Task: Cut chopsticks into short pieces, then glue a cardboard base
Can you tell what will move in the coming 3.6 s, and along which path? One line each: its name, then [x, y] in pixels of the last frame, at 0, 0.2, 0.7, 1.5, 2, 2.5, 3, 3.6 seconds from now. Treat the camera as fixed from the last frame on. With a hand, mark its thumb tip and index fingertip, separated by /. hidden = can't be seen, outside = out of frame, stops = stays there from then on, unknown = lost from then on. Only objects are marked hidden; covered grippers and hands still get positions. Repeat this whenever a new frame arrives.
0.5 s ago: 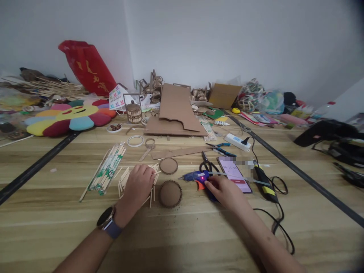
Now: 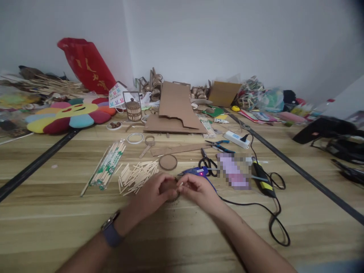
short chopstick piece: [180, 187] [180, 198] [177, 200] [175, 200] [175, 201] [175, 201] [176, 201] hidden
left hand: [178, 191]/[175, 182] [174, 209]/[175, 180] [172, 205]/[173, 179] [170, 205]/[172, 178] [170, 204]/[173, 180] [170, 203]/[174, 181] [172, 201]/[174, 180] [168, 202]/[174, 178]
right hand: [176, 188]/[178, 189] [179, 199]/[180, 201] [180, 201]/[176, 204] [177, 200]/[174, 202] [177, 199]/[175, 203] [177, 200]/[175, 203] [175, 203]/[169, 199] [203, 183]/[204, 183]

